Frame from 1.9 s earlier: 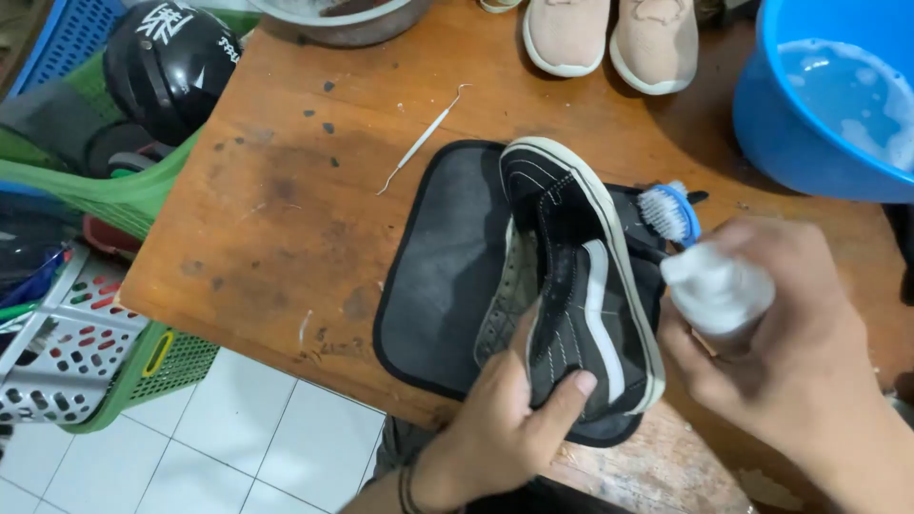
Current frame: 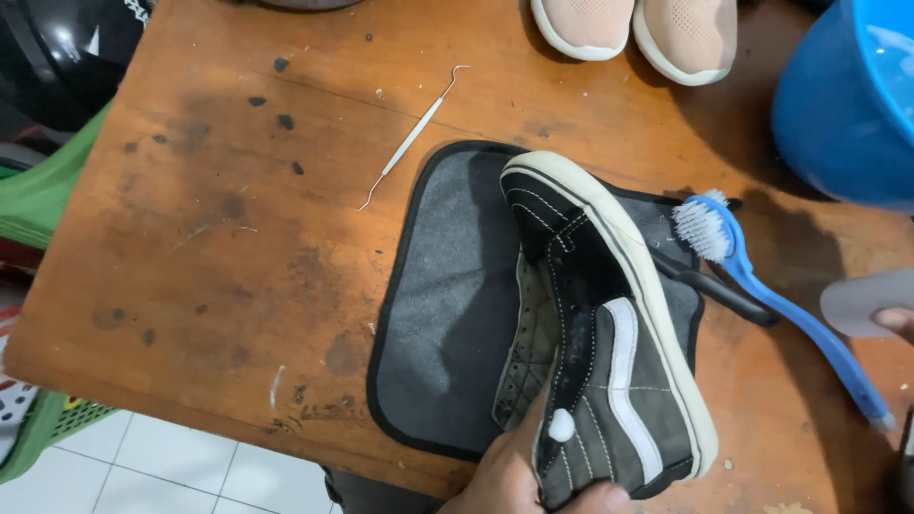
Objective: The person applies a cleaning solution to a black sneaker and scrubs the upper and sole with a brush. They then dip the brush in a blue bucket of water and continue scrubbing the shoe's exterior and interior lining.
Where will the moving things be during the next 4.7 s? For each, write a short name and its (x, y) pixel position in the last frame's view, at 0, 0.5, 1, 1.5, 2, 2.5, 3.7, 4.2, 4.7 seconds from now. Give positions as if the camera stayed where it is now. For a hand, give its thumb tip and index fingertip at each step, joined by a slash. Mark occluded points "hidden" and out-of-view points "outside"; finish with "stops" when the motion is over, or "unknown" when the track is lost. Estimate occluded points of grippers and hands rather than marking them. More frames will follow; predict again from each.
black high-top sneaker with white stripe: (600, 328) (649, 342) (594, 343) (600, 356) (575, 358) (571, 359) (550, 341) (571, 341) (570, 339)
small black brush: (707, 286) (707, 286) (707, 286) (682, 286) (705, 297) (743, 316) (633, 373) (688, 382) (616, 404)
left hand: (612, 483)/(571, 349) (664, 501)/(621, 320) (600, 486)/(560, 382) (626, 509)/(618, 414) (583, 512)/(578, 372) outside/(565, 369) (565, 510)/(541, 358) (581, 490)/(569, 365) (579, 490)/(571, 375)

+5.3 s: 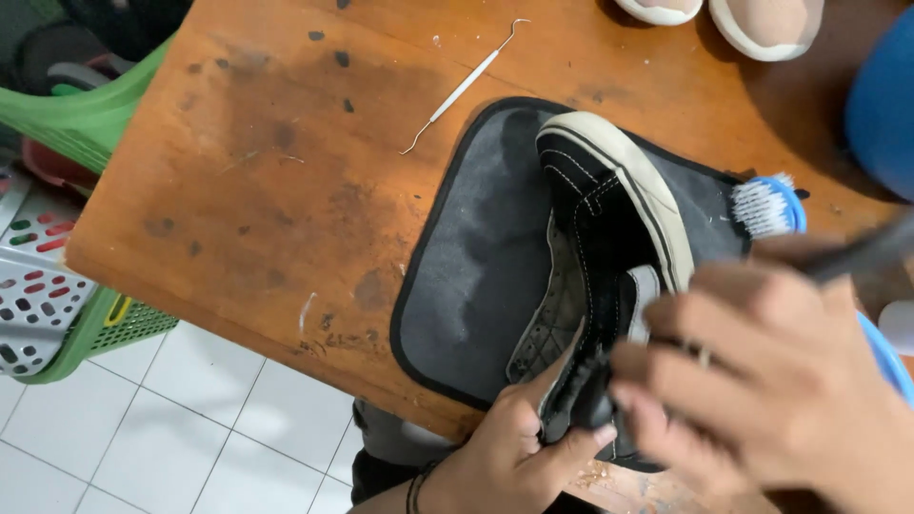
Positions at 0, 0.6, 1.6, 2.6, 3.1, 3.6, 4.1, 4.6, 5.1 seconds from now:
small black brush: (743, 307) (722, 271) (702, 319) (628, 393) (622, 396) (729, 314) (736, 326) (741, 321) (747, 345)
left hand: (606, 421)/(622, 342) (608, 410)/(623, 333) (604, 431)/(612, 406) (604, 431)/(578, 312) (604, 433)/(575, 311) (595, 423)/(588, 312) (596, 422)/(585, 309) (599, 426)/(583, 312) (600, 428)/(577, 314)
right hand: (628, 381)/(639, 374) (639, 323)/(652, 300) (612, 408)/(603, 388) (651, 410)/(622, 392) (664, 422)/(627, 390) (635, 358)/(634, 323) (621, 384)/(621, 358) (630, 382)/(623, 365) (623, 409)/(612, 368)

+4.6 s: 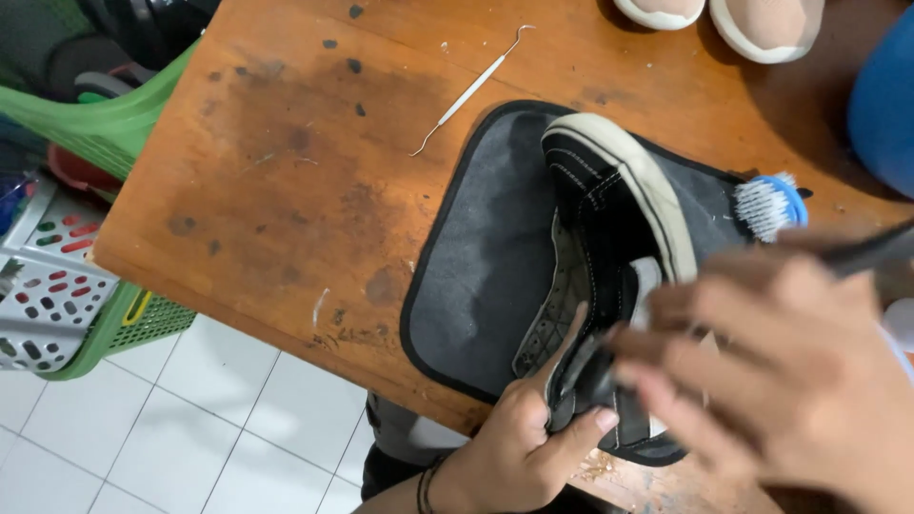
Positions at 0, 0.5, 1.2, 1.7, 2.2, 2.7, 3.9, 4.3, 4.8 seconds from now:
black high-top sneaker with white stripe: (615, 278) (616, 283) (614, 282) (614, 286) (615, 280) (618, 283) (619, 288) (621, 291) (622, 301)
small black brush: (735, 307) (741, 330) (745, 362) (732, 341) (729, 319) (725, 305) (764, 289) (782, 277) (773, 270)
left hand: (601, 412)/(587, 305) (602, 415)/(582, 308) (599, 416)/(577, 307) (607, 410)/(579, 297) (609, 427)/(609, 343) (603, 410)/(586, 303) (608, 411)/(622, 337) (606, 410)/(622, 351) (606, 411)/(586, 300)
right hand: (629, 365)/(624, 352) (623, 390)/(613, 353) (621, 399)/(629, 361) (639, 405)/(627, 373) (612, 395)/(610, 372) (656, 323)/(670, 320) (647, 310)/(684, 301) (641, 312)/(690, 308) (729, 234)/(735, 271)

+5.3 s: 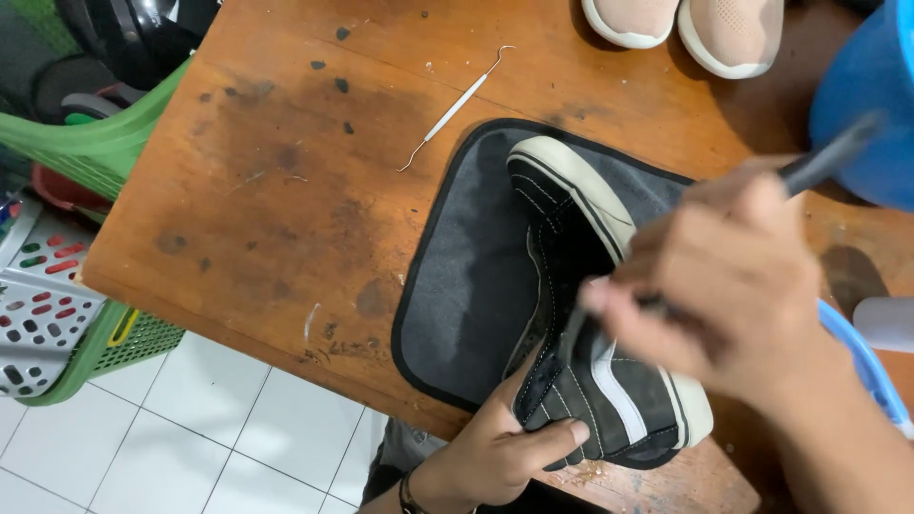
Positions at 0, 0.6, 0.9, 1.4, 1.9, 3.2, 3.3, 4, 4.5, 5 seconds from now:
black high-top sneaker with white stripe: (588, 293) (602, 314) (606, 316) (597, 313) (616, 311) (700, 270) (700, 270) (700, 270) (700, 270) (664, 290)
small black brush: (714, 236) (801, 246) (821, 218) (710, 197) (689, 155) stops
blue long-handled brush: (845, 336) (845, 336) (845, 336) (845, 336) (845, 336) (845, 336) (845, 336) (845, 336) outside outside
left hand: (587, 415)/(596, 327) (540, 396)/(556, 287) (512, 272)/(587, 251) (585, 310)/(611, 299) (602, 351)/(623, 324) (492, 117)/(538, 13) (556, 117)/(562, 15) (513, 56)/(506, 152) (709, 223)/(735, 217) (658, 354)/(636, 322)
right hand: (586, 288)/(624, 293) (811, 252)/(794, 231) (832, 217)/(836, 191) (752, 201)/(727, 177) (824, 212)/(823, 185) unknown

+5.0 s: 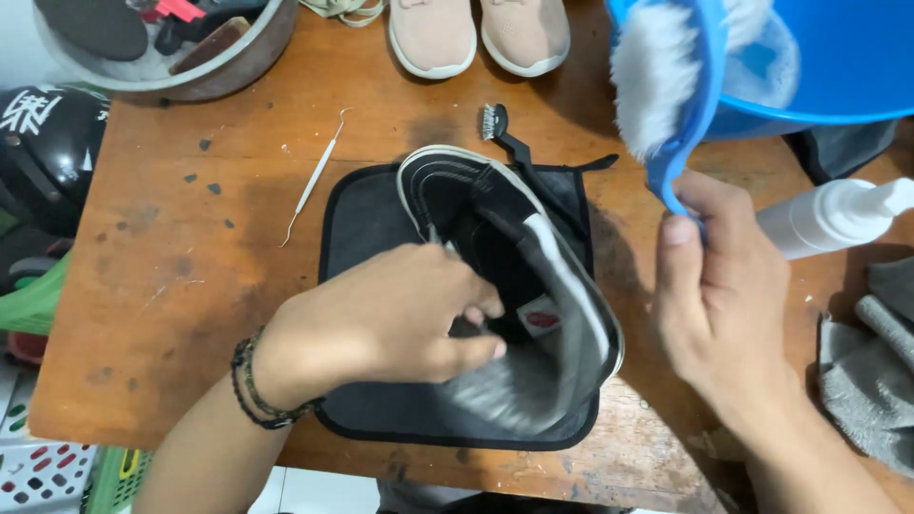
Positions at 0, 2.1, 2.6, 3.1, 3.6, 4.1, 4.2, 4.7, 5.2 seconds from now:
black high-top sneaker with white stripe: (517, 283) hidden hidden hidden (499, 332) (484, 322) (476, 315) (467, 311) (469, 306)
white foam pump bottle: (831, 217) (831, 217) (831, 217) (831, 217) (831, 217) (831, 217) (801, 224) (560, 396) (640, 438)
blue long-handled brush: (674, 193) outside outside (750, 54) (605, 243) (599, 266) stops
right hand: (683, 225)/(669, 188) outside outside outside (577, 233)/(578, 223) (793, 214)/(856, 224) (765, 222)/(819, 241) (543, 443)/(533, 356) (650, 387)/(615, 369)

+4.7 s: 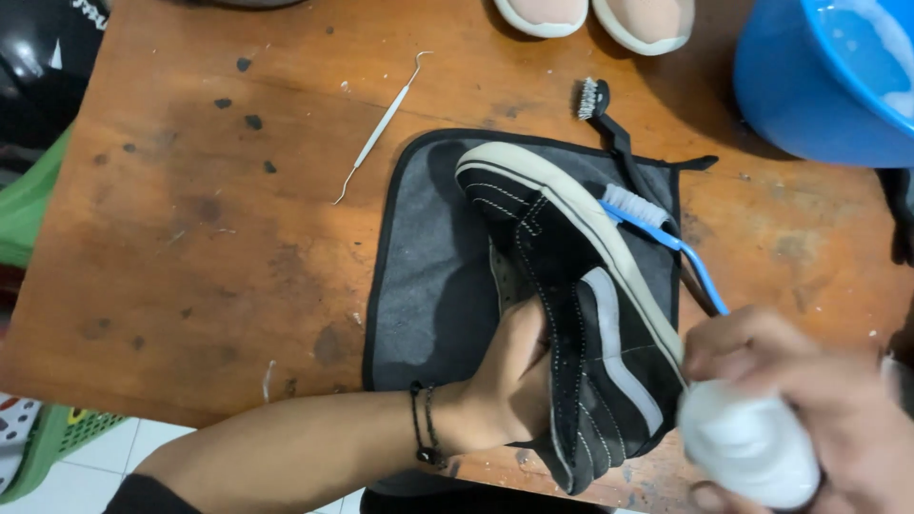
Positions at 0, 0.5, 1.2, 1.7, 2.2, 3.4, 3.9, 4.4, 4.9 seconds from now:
black high-top sneaker with white stripe: (578, 314) (572, 309) (564, 303) (563, 302) (553, 298) (590, 315) (598, 326) (592, 329) (590, 329)
white foam pump bottle: (745, 440) (722, 461) (722, 450) (658, 450) (658, 381) (879, 251) outside stops
blue long-handled brush: (688, 257) (688, 257) (688, 257) (688, 257) (688, 257) (688, 257) (688, 257) (805, 205) (718, 247)
left hand: (593, 324)/(603, 341) (586, 344)/(605, 337) (582, 335)/(584, 350) (581, 345)/(590, 345) (583, 347)/(592, 342) (588, 315)/(581, 242) (589, 328)/(547, 227) (589, 330)/(564, 236) (590, 327)/(583, 233)
right hand: (696, 481)/(714, 390) (744, 412)/(682, 383) (696, 493)/(684, 371) (621, 480)/(589, 386) (615, 409)/(604, 333) (875, 257)/outside outside (792, 234)/(796, 227) (703, 260)/(706, 218)

